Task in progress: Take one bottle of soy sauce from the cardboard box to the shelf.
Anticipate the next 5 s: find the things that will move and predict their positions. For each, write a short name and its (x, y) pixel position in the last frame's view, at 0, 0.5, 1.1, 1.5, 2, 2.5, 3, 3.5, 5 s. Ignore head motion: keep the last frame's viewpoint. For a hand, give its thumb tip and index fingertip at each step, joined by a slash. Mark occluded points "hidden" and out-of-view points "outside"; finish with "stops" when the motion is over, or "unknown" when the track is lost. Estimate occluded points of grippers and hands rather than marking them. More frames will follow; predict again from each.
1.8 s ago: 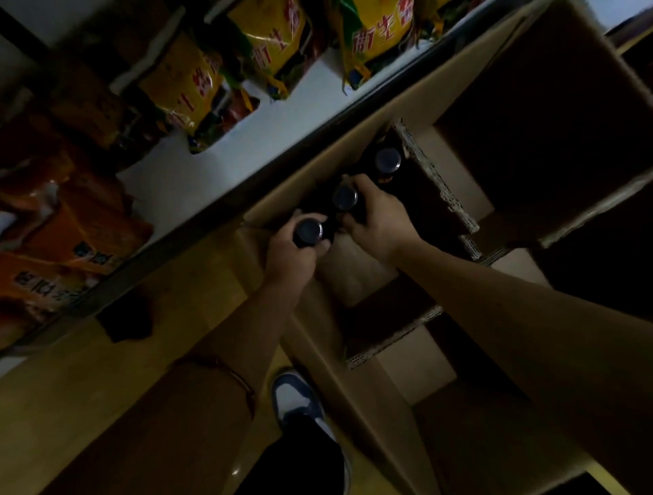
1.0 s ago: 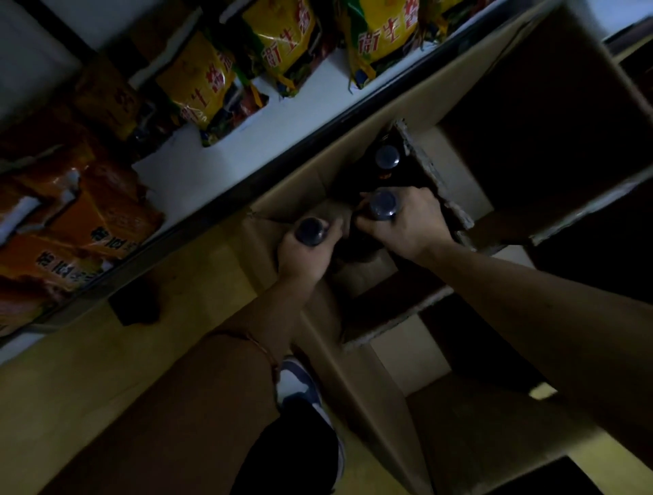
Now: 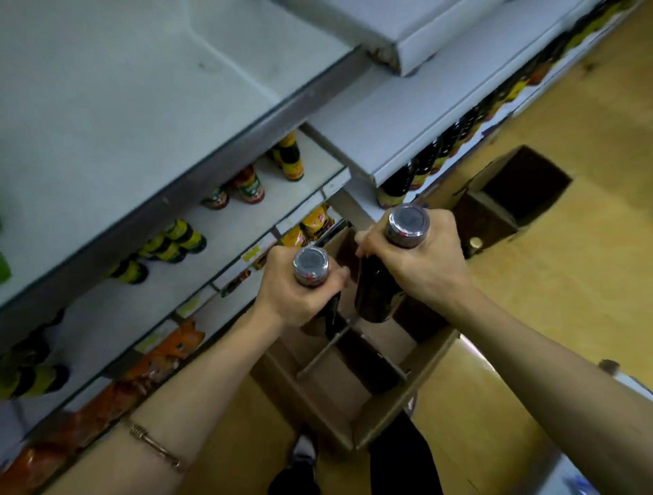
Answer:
dark soy sauce bottle with red and white label: (320, 300) hidden hidden hidden hidden outside outside outside outside
dark soy sauce bottle with red and white label: (384, 272) hidden hidden hidden hidden hidden outside outside outside

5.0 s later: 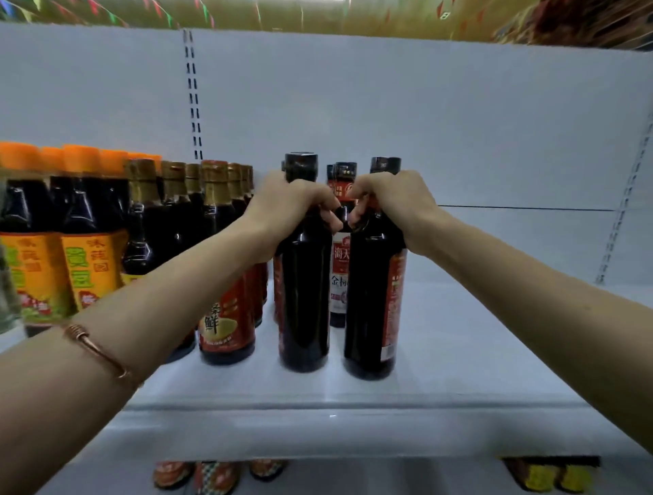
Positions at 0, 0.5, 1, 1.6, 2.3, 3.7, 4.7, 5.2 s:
dark soy sauce bottle with red and white label: (303, 267) (310, 270) (313, 271) (317, 273) (304, 269) (296, 262) stops
dark soy sauce bottle with red and white label: (375, 272) (380, 271) (380, 272) (380, 272) (371, 269) (349, 262) stops
left hand: (331, 207)/(332, 218) (346, 190)/(313, 177) (333, 184)/(331, 196) (306, 206)/(289, 216) (314, 311)/(290, 276) (294, 305)/(272, 271) (295, 338)/(285, 312) outside
right hand: (350, 198)/(352, 212) (360, 187)/(354, 216) (360, 196)/(357, 218) (361, 206)/(375, 203) (356, 348)/(369, 289) (323, 336)/(359, 302) (342, 341)/(369, 320) outside/(77, 468)

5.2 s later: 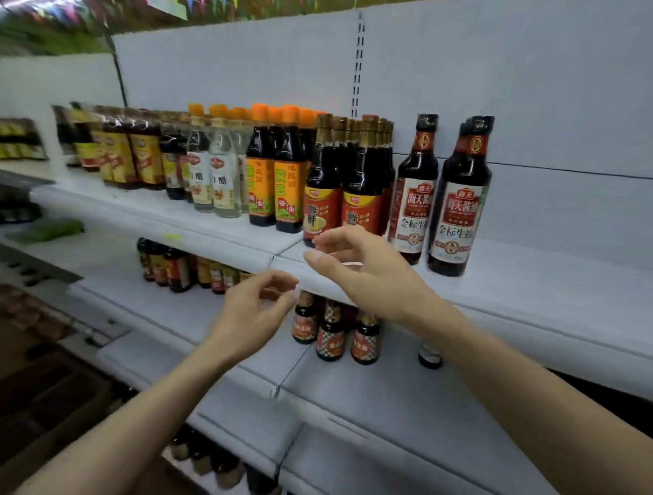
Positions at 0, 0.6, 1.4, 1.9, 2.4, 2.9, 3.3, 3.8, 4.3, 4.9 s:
dark soy sauce bottle with red and white label: hidden hidden hidden hidden hidden hidden hidden (24, 343) (24, 343) (62, 380)
left hand: (294, 292)/(301, 287) outside outside outside outside outside outside outside (4, 349)/(19, 349) (34, 385)/(51, 380)
right hand: (305, 250)/(310, 239) outside outside outside outside outside outside outside (21, 339)/(35, 343) (52, 376)/(69, 381)

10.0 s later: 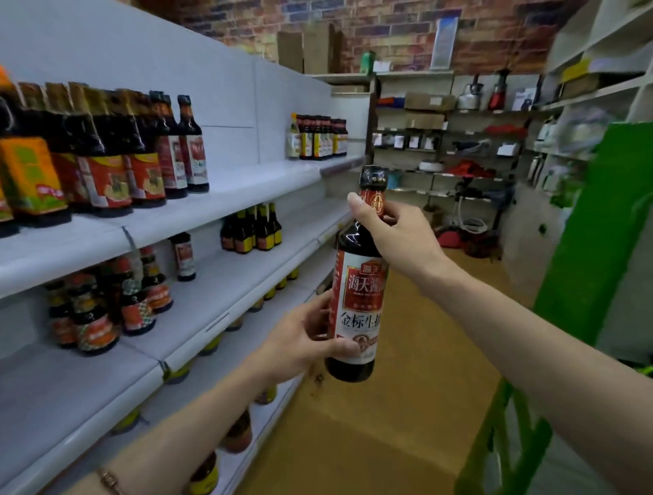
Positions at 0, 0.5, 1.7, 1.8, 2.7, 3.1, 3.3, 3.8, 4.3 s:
dark soy sauce bottle with red and white label: (360, 278) (337, 188) (244, 136) (239, 137) (191, 141) (179, 140) (175, 140) (174, 139) (204, 133)
left hand: (356, 345)/(355, 298) (340, 225)/(334, 203) (244, 166)/(238, 151) (239, 167)/(231, 151) (199, 172)/(181, 170) (184, 170)/(169, 163) (180, 169)/(164, 163) (180, 169)/(163, 163) (207, 166)/(191, 158)
right hand: (352, 193)/(356, 227) (329, 145)/(329, 160) (235, 109)/(228, 119) (229, 109)/(221, 119) (181, 118)/(171, 124) (165, 116)/(158, 122) (161, 116)/(156, 123) (162, 117)/(159, 120) (206, 119)/(194, 117)

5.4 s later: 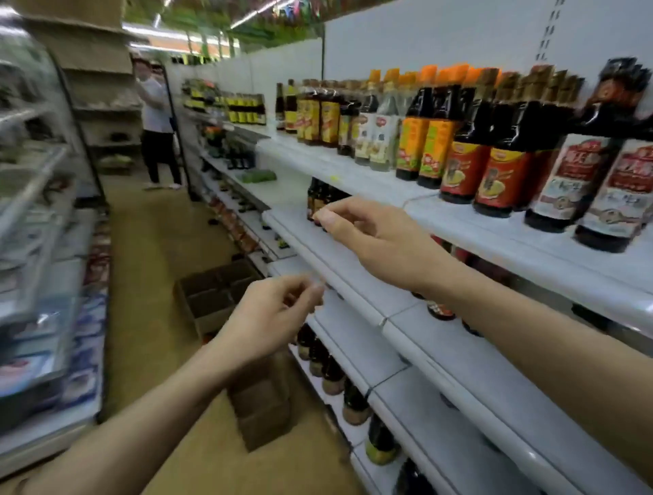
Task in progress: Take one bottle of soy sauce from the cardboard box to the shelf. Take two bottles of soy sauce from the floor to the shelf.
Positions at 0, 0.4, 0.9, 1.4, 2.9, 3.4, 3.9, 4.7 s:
dark soy sauce bottle with black cap: hidden hidden hidden hidden (238, 295) (241, 318) (243, 320) (241, 310)
dark soy sauce bottle with black cap: hidden hidden hidden hidden (239, 292) (246, 322) (247, 325) (248, 317)
left hand: (324, 283)/(323, 305) (165, 271)/(171, 278) (140, 226)/(140, 227) (142, 235)/(142, 233) (235, 294)/(243, 293) (239, 318)/(247, 314) (245, 323)/(249, 321) (248, 313)/(246, 311)
right hand: (318, 210)/(309, 215) (152, 209)/(148, 216) (126, 177)/(125, 184) (149, 199)/(146, 207) (245, 290)/(249, 293) (244, 324)/(252, 320) (242, 325)/(248, 323) (245, 316)/(248, 315)

